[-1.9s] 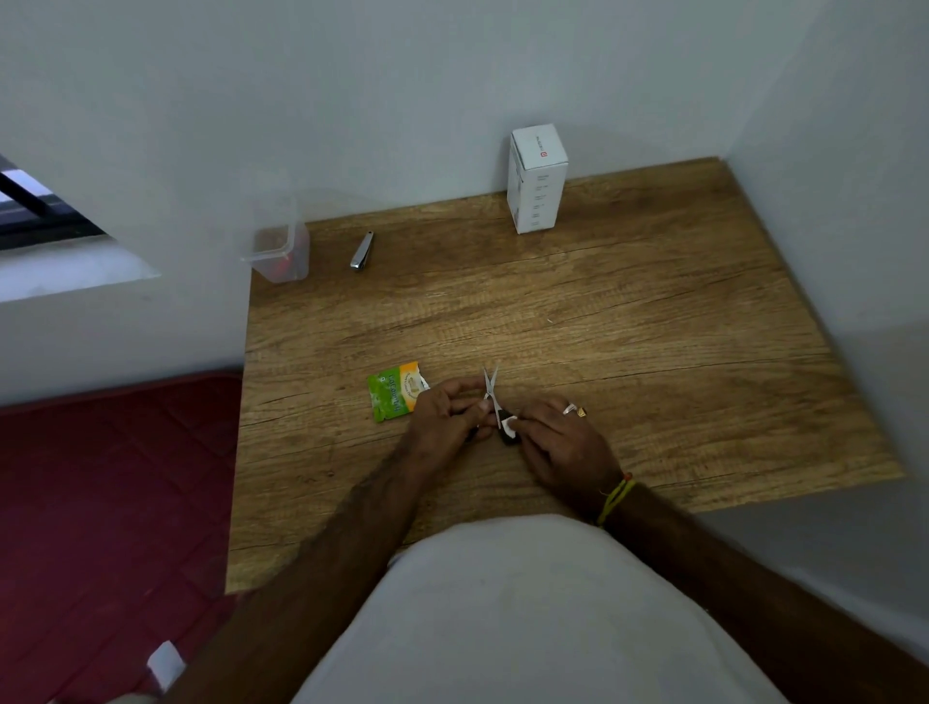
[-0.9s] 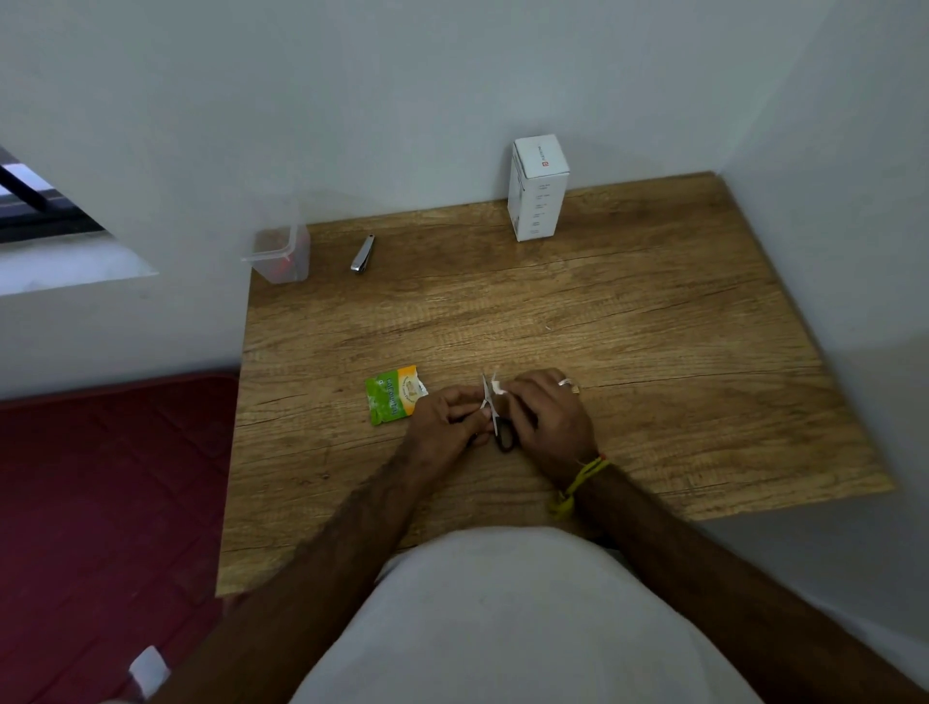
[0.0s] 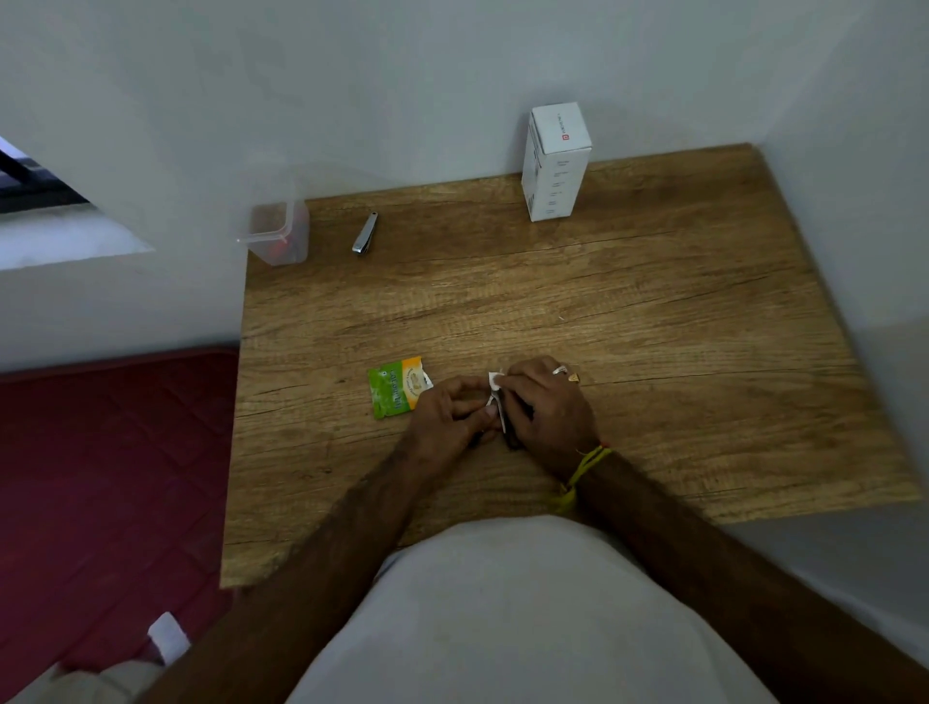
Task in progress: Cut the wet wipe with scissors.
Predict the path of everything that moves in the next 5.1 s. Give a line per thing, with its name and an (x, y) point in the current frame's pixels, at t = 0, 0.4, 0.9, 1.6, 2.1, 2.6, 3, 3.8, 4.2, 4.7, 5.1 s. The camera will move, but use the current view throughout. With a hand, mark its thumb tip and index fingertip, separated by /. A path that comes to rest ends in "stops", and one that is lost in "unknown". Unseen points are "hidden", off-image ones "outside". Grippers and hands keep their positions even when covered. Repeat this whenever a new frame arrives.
small black-handled scissors: (498, 409) (499, 407) (499, 408) (487, 390) (504, 405) (497, 401) (496, 400) (500, 405) (509, 410) stops
small white wet wipe: (495, 380) (499, 370) (508, 364) (496, 391) (508, 396) (500, 408) (498, 412) (499, 414) (538, 398) (528, 410) (530, 412)
left hand: (495, 411)/(492, 389) (497, 412)/(495, 388) (499, 411)/(498, 389) (494, 398)/(488, 377) (496, 389)/(496, 383) (492, 389)/(492, 390) stops
right hand: (508, 384)/(500, 376) (512, 379)/(504, 368) (525, 373)/(519, 360) (512, 398)/(502, 383) (528, 402)/(518, 389) (515, 409)/(510, 400) (513, 413)/(509, 406) (514, 416)/(507, 405) (555, 400)/(543, 388) (537, 412)/(529, 401) (533, 420)/(529, 396)

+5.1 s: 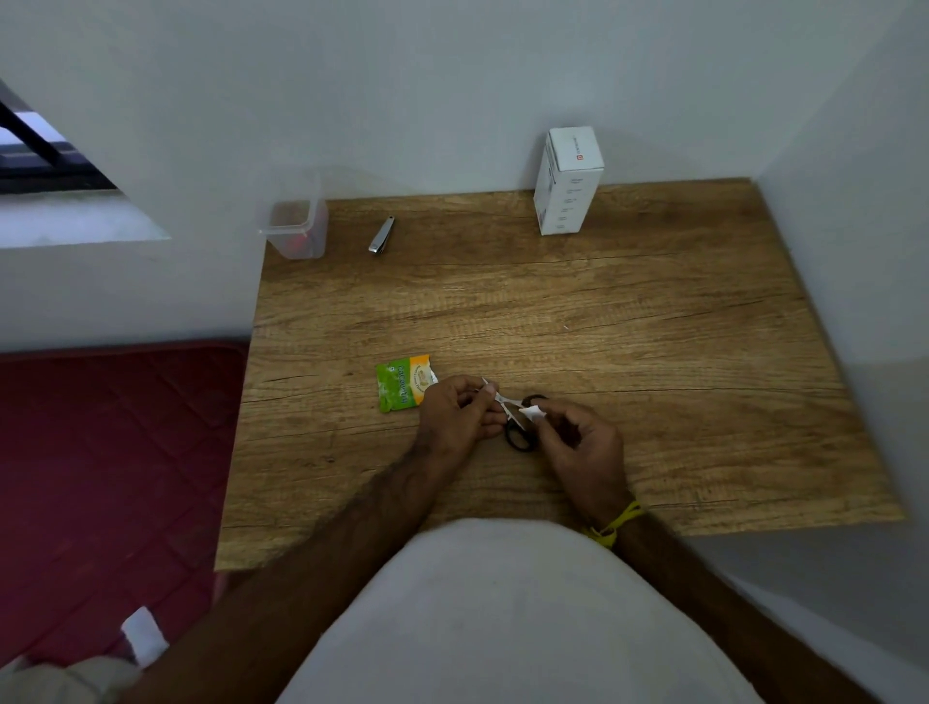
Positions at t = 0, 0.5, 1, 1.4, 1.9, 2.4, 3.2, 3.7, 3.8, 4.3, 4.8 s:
small white wet wipe: (533, 414) (503, 424) (506, 429) (506, 437) (517, 450) (527, 441) (511, 427) (508, 425) (507, 424) (521, 438) (532, 350)
right hand: (536, 421)/(533, 398) (517, 428)/(512, 419) (516, 433)/(513, 423) (517, 438)/(513, 432) (526, 456)/(523, 446) (536, 448)/(531, 437) (522, 425)/(521, 419) (514, 429)/(514, 418) (518, 429)/(517, 419) (531, 443)/(527, 437) (543, 357)/(538, 349)

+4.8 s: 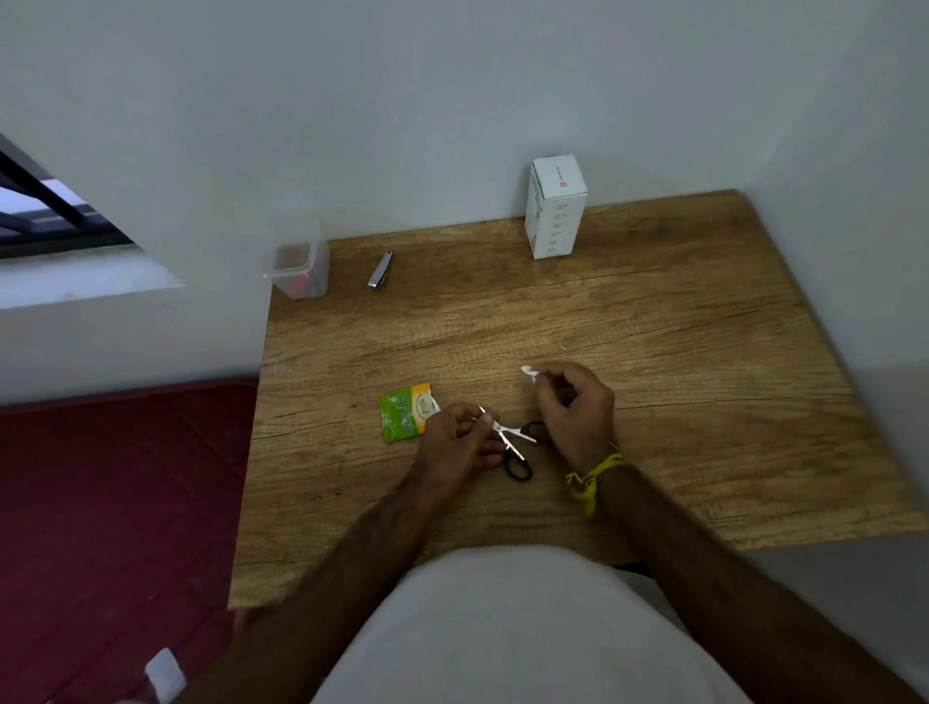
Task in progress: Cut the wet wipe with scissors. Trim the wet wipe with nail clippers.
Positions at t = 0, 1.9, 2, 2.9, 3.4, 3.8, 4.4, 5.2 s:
small black-handled scissors: (509, 437) (365, 349) (320, 309) (284, 263) stops
small white wet wipe: (530, 373) (435, 314) (435, 313) (437, 308) (440, 304) (503, 372) (529, 403) (508, 420)
silver and yellow nail clipper: (380, 270) (380, 270) (380, 270) (380, 266) (403, 298) (483, 429) (515, 443) (517, 448)
left hand: (488, 416)/(493, 418) (361, 348)/(356, 339) (323, 307)/(320, 300) (381, 268)/(368, 273) (397, 301)/(392, 301) (470, 387)/(468, 406) (524, 449)/(513, 425) (527, 458)/(515, 435)
right hand: (541, 379)/(535, 371) (441, 304)/(443, 303) unknown

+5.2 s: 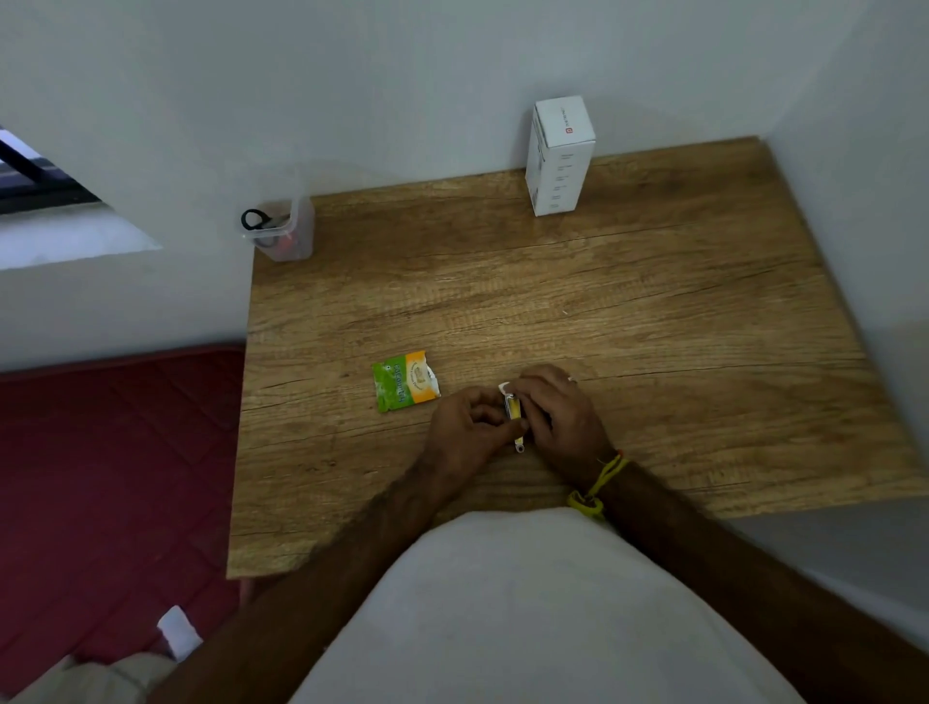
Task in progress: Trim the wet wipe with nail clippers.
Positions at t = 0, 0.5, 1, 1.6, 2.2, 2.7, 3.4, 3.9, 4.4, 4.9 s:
small white wet wipe: (507, 389) (509, 394) (509, 396) (509, 405) (514, 407) (515, 408) (513, 416) (515, 425) (514, 433) (519, 426)
left hand: (525, 427)/(514, 404) (526, 437)/(511, 403) (523, 437)/(511, 402) (524, 437)/(511, 402) (523, 438)/(508, 402) (523, 448)/(512, 401) (511, 410)/(511, 404) (510, 399)/(510, 405) stops
right hand: (526, 391)/(512, 382) (528, 400)/(514, 391) (528, 405)/(515, 394) (527, 407)/(513, 397) (531, 415)/(516, 403) (533, 414)/(517, 403) (534, 420)/(515, 408) (537, 426)/(518, 417) (537, 436)/(514, 430) (539, 429)/(523, 420)

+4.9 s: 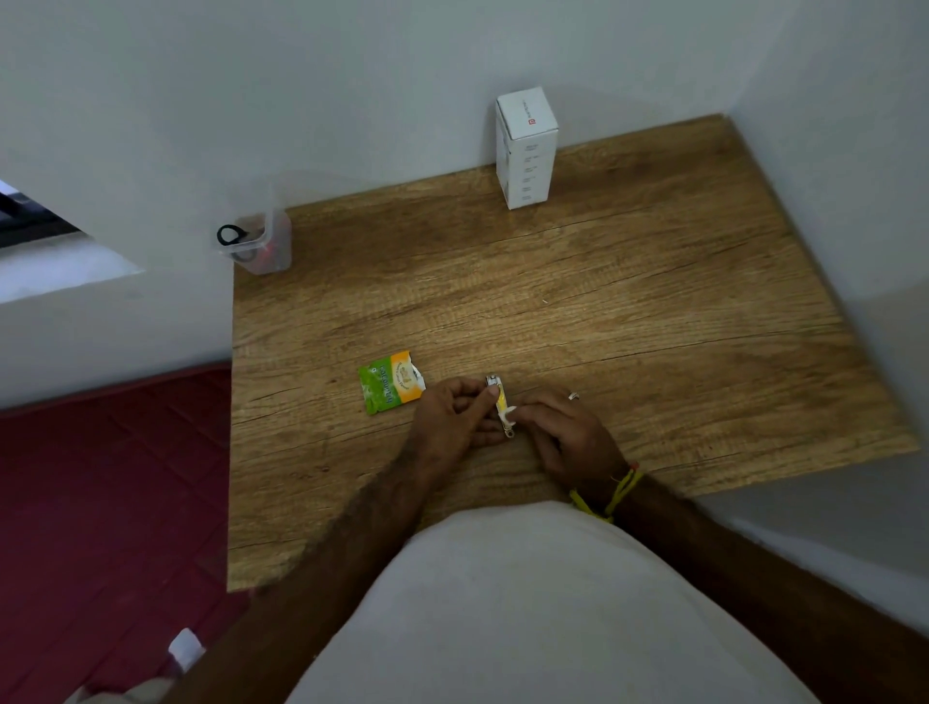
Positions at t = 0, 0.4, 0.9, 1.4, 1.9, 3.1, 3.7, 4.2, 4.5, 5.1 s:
small white wet wipe: (507, 417) (502, 411) (502, 416) (504, 409) (498, 400) (516, 371) (515, 389) (509, 398) (512, 400) (516, 364)
left hand: (496, 390)/(497, 395) (495, 391)/(497, 394) (496, 390)/(497, 395) (496, 390)/(496, 398) (504, 426)/(494, 397) (507, 410)/(495, 371) (482, 389)/(487, 377) (489, 398)/(489, 384) (488, 396)/(491, 381) (497, 414)/(514, 413)
right hand: (527, 418)/(510, 411) (520, 413)/(503, 402) (521, 412)/(503, 405) (525, 409)/(507, 399) (519, 407)/(502, 394) (531, 369)/(522, 366) (526, 391)/(515, 388) (502, 420)/(503, 414) (508, 418)/(510, 415) (517, 366)/(514, 367)

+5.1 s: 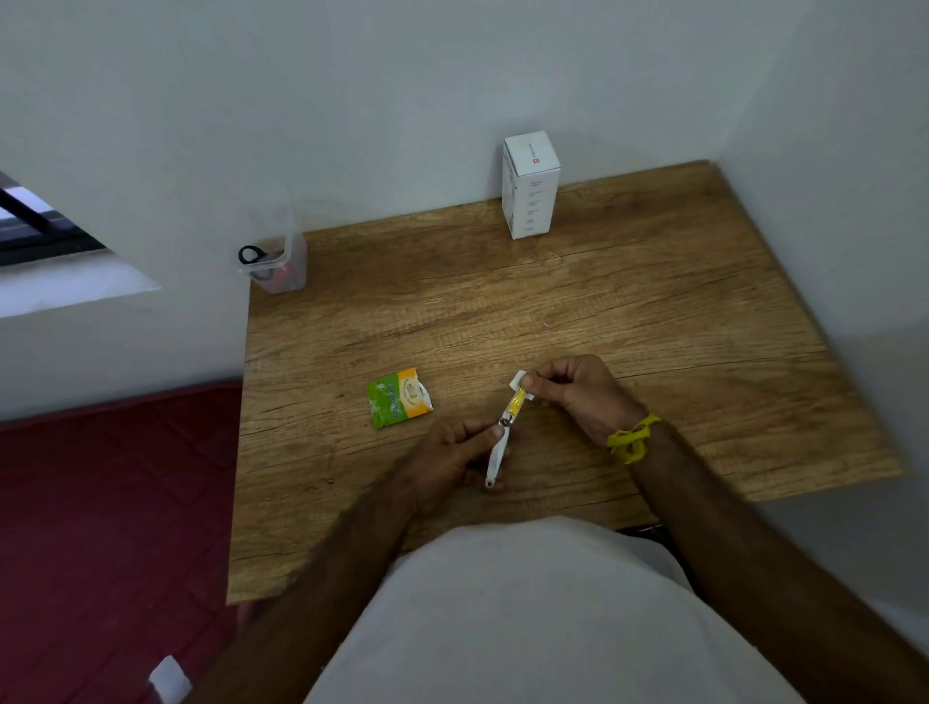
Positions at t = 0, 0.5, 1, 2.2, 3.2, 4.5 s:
small white wet wipe: (520, 382) (538, 361) (515, 387) (522, 379) (520, 355) (533, 328)
silver and yellow nail clipper: (502, 435) (499, 427) (497, 417) (498, 415) (520, 394) (522, 369)
left hand: (500, 429)/(516, 429) (496, 414)/(507, 410) (493, 424)/(510, 407) (497, 413)/(502, 398) (480, 401)/(482, 404) (497, 405)/(511, 412)
right hand: (521, 383)/(518, 385) (538, 379)/(536, 368) (522, 399)/(522, 372) (524, 389)/(532, 375) (524, 354)/(520, 365) (532, 332)/(533, 341)

